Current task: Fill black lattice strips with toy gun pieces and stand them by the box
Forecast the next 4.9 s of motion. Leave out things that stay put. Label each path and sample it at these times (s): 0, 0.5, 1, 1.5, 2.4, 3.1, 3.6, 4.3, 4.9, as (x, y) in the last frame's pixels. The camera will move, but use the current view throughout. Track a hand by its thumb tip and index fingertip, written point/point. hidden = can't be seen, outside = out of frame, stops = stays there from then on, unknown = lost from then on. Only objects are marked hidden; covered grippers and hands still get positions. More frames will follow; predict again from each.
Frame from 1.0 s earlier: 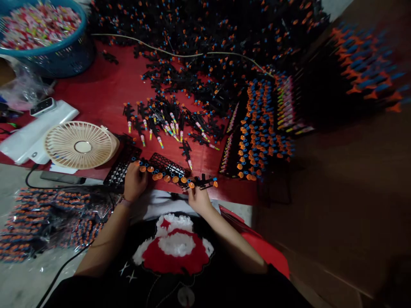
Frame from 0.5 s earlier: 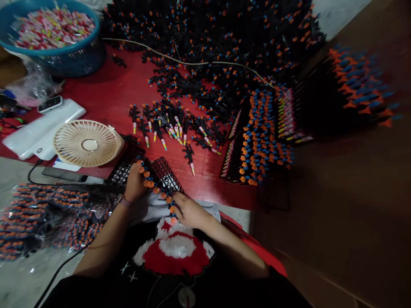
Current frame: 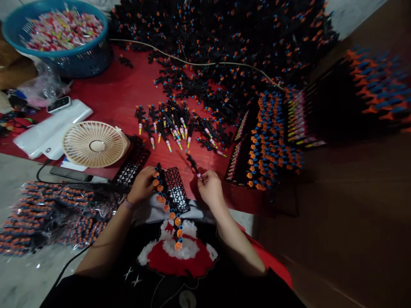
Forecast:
black lattice strip: (173, 192) (176, 199) (177, 196) (179, 195) (180, 197) (181, 201) (183, 208) (181, 196) (181, 204)
black toy gun piece: (194, 165) (182, 169) (173, 172) (172, 172) hidden hidden hidden hidden hidden
black toy gun piece: hidden hidden hidden (182, 154) (177, 175) hidden hidden hidden hidden
black toy gun piece: hidden hidden hidden hidden hidden (190, 175) (189, 188) hidden hidden
black toy gun piece: hidden hidden hidden hidden (190, 132) (190, 132) (190, 132) (189, 135) (192, 183)
left hand: (157, 180)/(162, 177) (161, 180)/(164, 175) (163, 181)/(163, 175) (161, 180)/(163, 176) (162, 182)/(162, 177) (158, 181)/(162, 182) (160, 183)/(164, 185) (159, 182)/(159, 188) (160, 182)/(163, 186)
right hand: (198, 178)/(197, 178) (169, 172)/(168, 172) (175, 158)/(170, 153) (182, 168)/(182, 173) (176, 166)/(172, 167) (174, 178)/(176, 179) (175, 191)/(173, 189) (186, 143)/(188, 143) (177, 190)/(173, 187)

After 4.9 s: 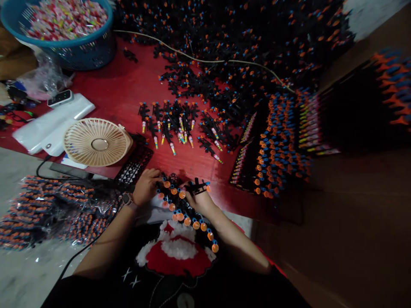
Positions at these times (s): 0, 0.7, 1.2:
black lattice strip: (183, 205) (184, 194) (181, 199)
black toy gun piece: (189, 131) (201, 157) (196, 193)
right hand: (180, 191)/(175, 188) (207, 169)/(206, 168) (183, 193)/(182, 193)

